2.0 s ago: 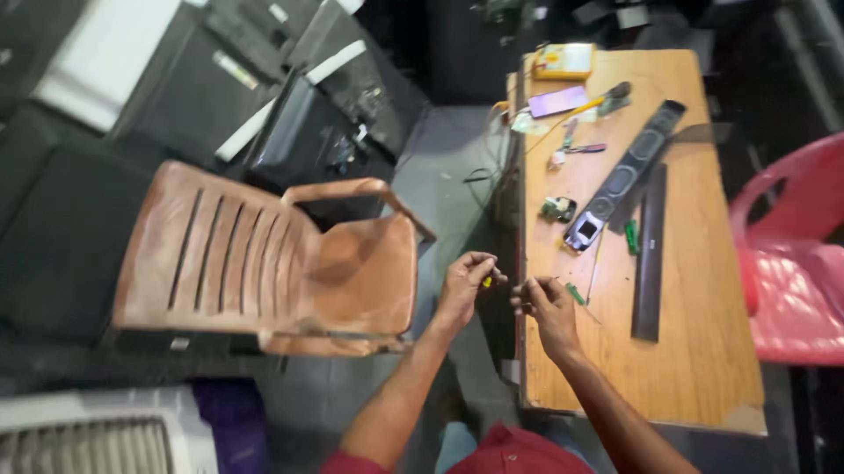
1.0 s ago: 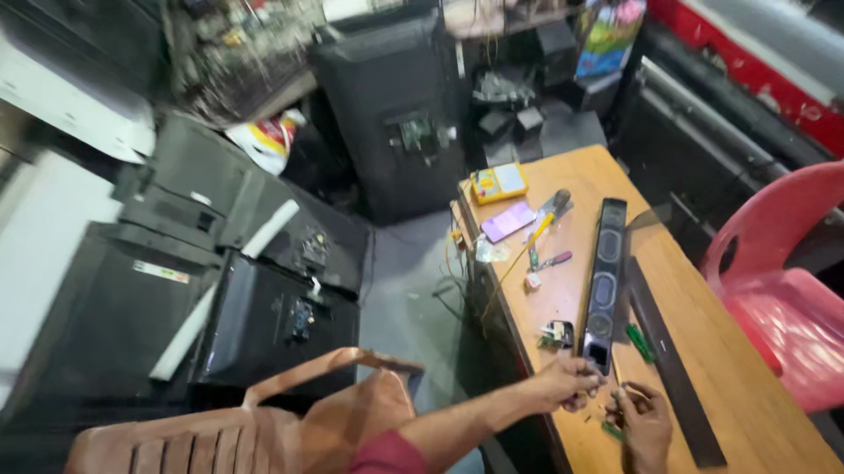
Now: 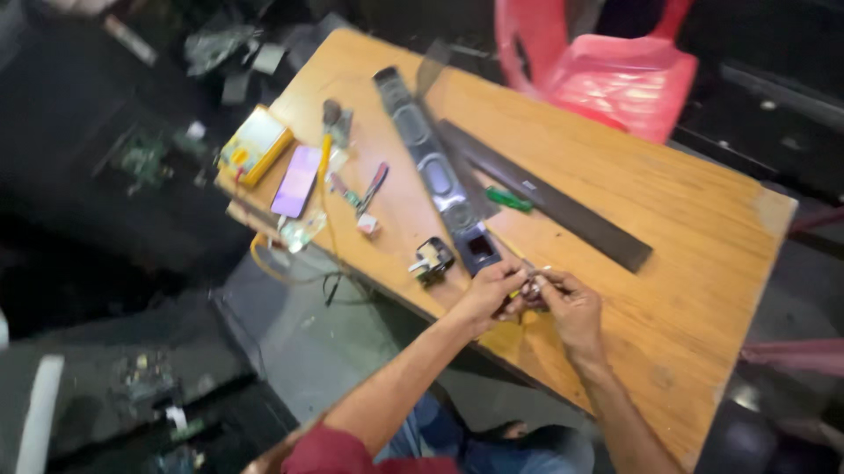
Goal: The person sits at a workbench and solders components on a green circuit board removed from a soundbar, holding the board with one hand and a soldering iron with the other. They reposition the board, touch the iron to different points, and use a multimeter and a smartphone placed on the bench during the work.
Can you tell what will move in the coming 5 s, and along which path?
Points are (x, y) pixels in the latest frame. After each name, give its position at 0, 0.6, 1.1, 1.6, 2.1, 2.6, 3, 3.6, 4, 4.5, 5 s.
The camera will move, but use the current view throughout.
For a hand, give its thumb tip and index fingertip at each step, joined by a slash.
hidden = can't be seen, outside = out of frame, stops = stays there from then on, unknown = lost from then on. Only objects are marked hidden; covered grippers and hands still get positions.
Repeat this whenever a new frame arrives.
small yellow connector with wire: hidden hidden hidden hidden hidden (473, 304) (482, 314) stops
small thin metal blade: (537, 274) (562, 288) (479, 327) (485, 312) (512, 307) (495, 297) (498, 304) (503, 301) stops
left hand: (525, 269)/(531, 274) (541, 303)/(547, 302) (479, 319)/(481, 319) (476, 297)/(476, 293) (484, 279)/(490, 278) (480, 285)/(490, 280) (492, 300)/(502, 296) (496, 299)/(504, 297) (499, 301)/(508, 299) stops
right hand: (540, 276)/(533, 267) (559, 296)/(557, 292) (476, 326)/(476, 321) (475, 301)/(477, 302) (509, 307)/(526, 291) (496, 303)/(498, 300) (501, 311)/(504, 306) (503, 304)/(505, 300) stops

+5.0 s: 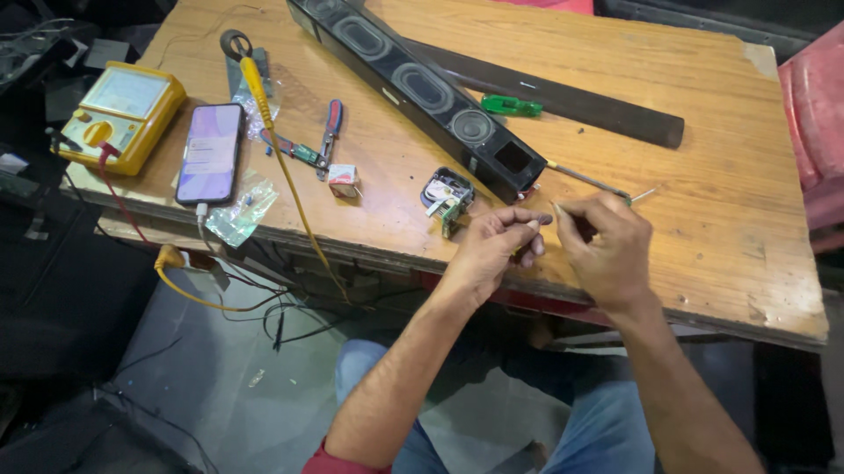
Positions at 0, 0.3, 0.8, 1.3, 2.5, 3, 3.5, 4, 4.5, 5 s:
small thin metal blade: (558, 208) (551, 216) (543, 218) (541, 217) (540, 215) (543, 216) (556, 213) stops

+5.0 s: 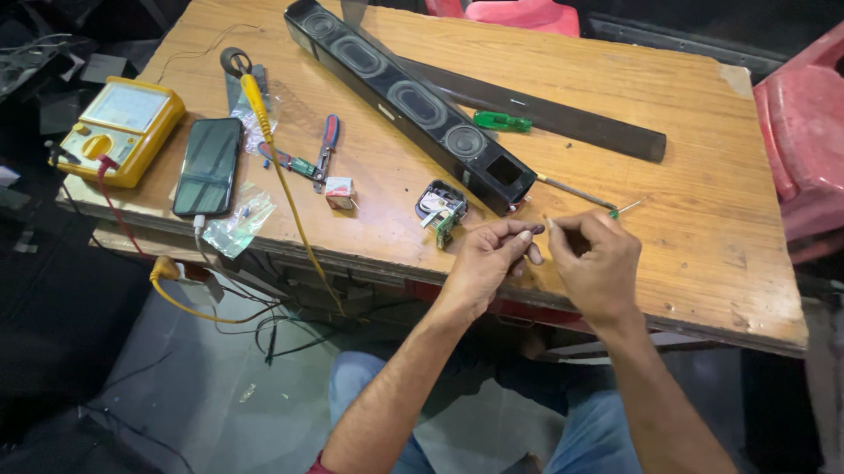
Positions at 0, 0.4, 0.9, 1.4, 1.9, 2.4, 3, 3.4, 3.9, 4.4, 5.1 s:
yellow soldering iron: (249, 87) (249, 87) (249, 87) (249, 87) (249, 87) (249, 87) (249, 87) (220, 95) (242, 105) (309, 97) (427, 192)
small thin metal blade: (546, 220) (550, 221) (540, 231) (541, 227) (613, 234) (594, 248) stops
left hand: (530, 235)/(541, 231) (529, 237)/(539, 230) (530, 239)/(538, 229) (530, 241)/(538, 232) (521, 243)/(526, 234) (499, 262)/(504, 259) (350, 261)/(351, 258) (239, 251)/(242, 247) (239, 232)/(237, 227) (272, 231)/(272, 226) (312, 218)/(310, 220)
right hand: (549, 227)/(553, 224) (551, 229)/(557, 226) (547, 235)/(550, 230) (552, 233)/(557, 229) (614, 222)/(621, 216) (518, 255)/(514, 251) (400, 203)/(400, 202) (232, 143)/(203, 102) (212, 124)/(197, 83) (307, 127)/(314, 106) (409, 183)/(404, 166)

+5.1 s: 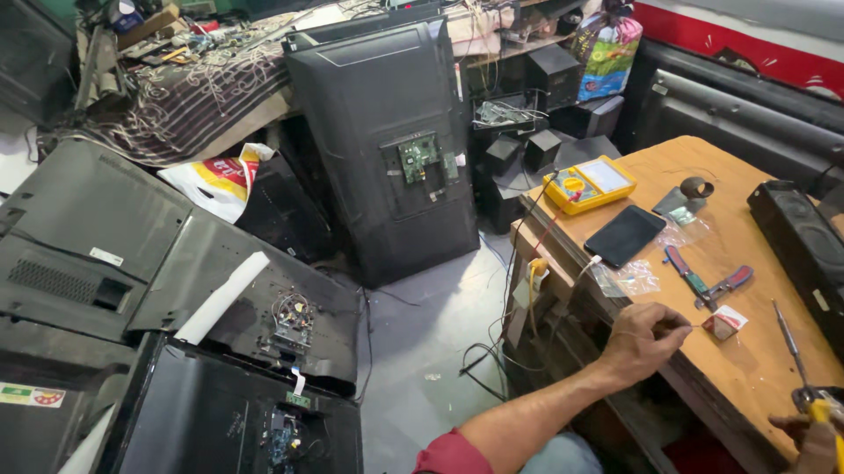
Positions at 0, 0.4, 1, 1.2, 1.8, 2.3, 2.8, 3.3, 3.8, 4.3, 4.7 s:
yellow soldering iron: (816, 406) (794, 417) outside outside outside outside outside outside (801, 467) stops
left hand: (689, 329)/(680, 329) (676, 328)/(671, 328) (707, 363)/(704, 357) (717, 366)/(715, 360) (718, 365)/(716, 361) (720, 366)/(716, 364) (721, 364)/(716, 360) stops
right hand: (817, 383)/(818, 364) (807, 415)/(812, 402) outside outside outside outside outside outside outside/(824, 465) stops

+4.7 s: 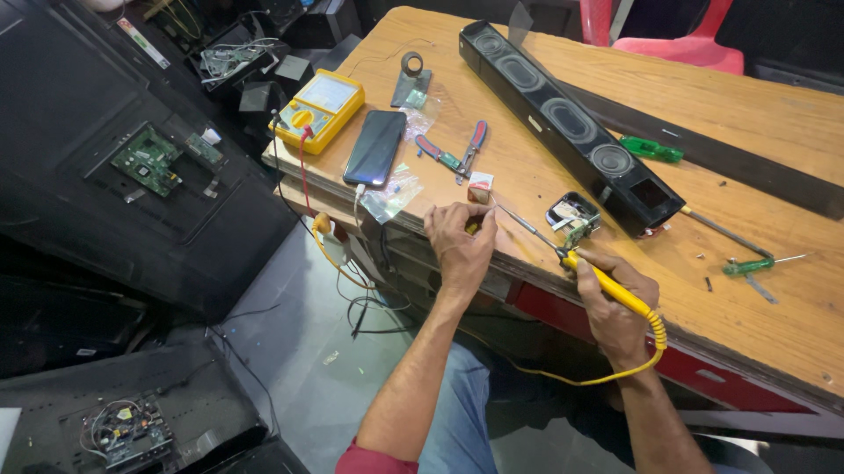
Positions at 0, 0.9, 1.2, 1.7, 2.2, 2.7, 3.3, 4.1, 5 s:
yellow soldering iron: (572, 259) (572, 261) (571, 261) (571, 261) (570, 276) (558, 287) (548, 282) stops
right hand: (584, 264)/(582, 251) (582, 263)/(583, 250) (581, 264)/(582, 251) (581, 264)/(582, 252) (572, 286)/(581, 272) (556, 299)/(566, 284) (548, 294)/(553, 277) stops

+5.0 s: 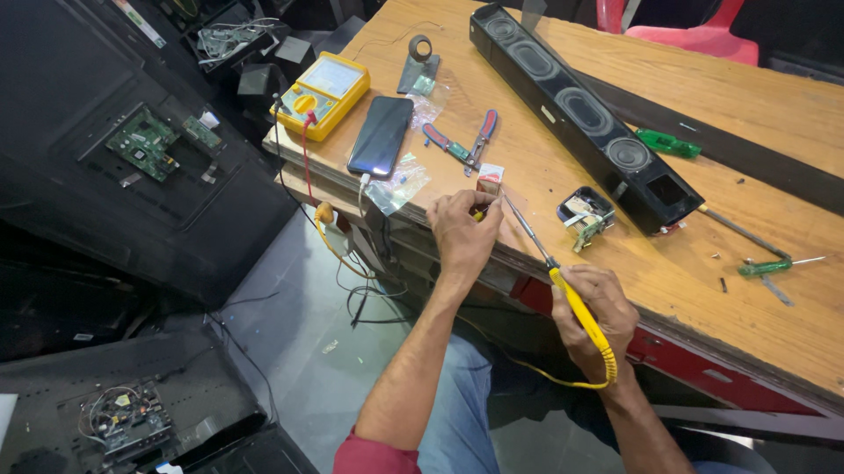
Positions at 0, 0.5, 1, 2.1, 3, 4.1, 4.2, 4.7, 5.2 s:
yellow soldering iron: (555, 275) (554, 272) (551, 272) (623, 189) (638, 165) (639, 166) (639, 165) (631, 168) (632, 167)
small yellow connector with wire: (479, 213) (476, 212) (476, 212) (551, 253) (519, 225) (538, 226) (539, 227) hidden hidden
left hand: (499, 202)/(493, 205) (495, 200)/(490, 201) (496, 200)/(491, 202) (571, 253)/(568, 246) (550, 222)/(548, 202) (564, 227)/(560, 203) (564, 226)/(561, 200) (385, 192)/(390, 181) (365, 193)/(375, 181)
right hand: (557, 290)/(561, 271) (555, 287)/(560, 268) (553, 286)/(559, 267) (606, 244)/(604, 205) (598, 201)/(611, 177) (605, 203)/(616, 183) (604, 202)/(616, 184) (596, 204)/(609, 182) (599, 202)/(610, 180)

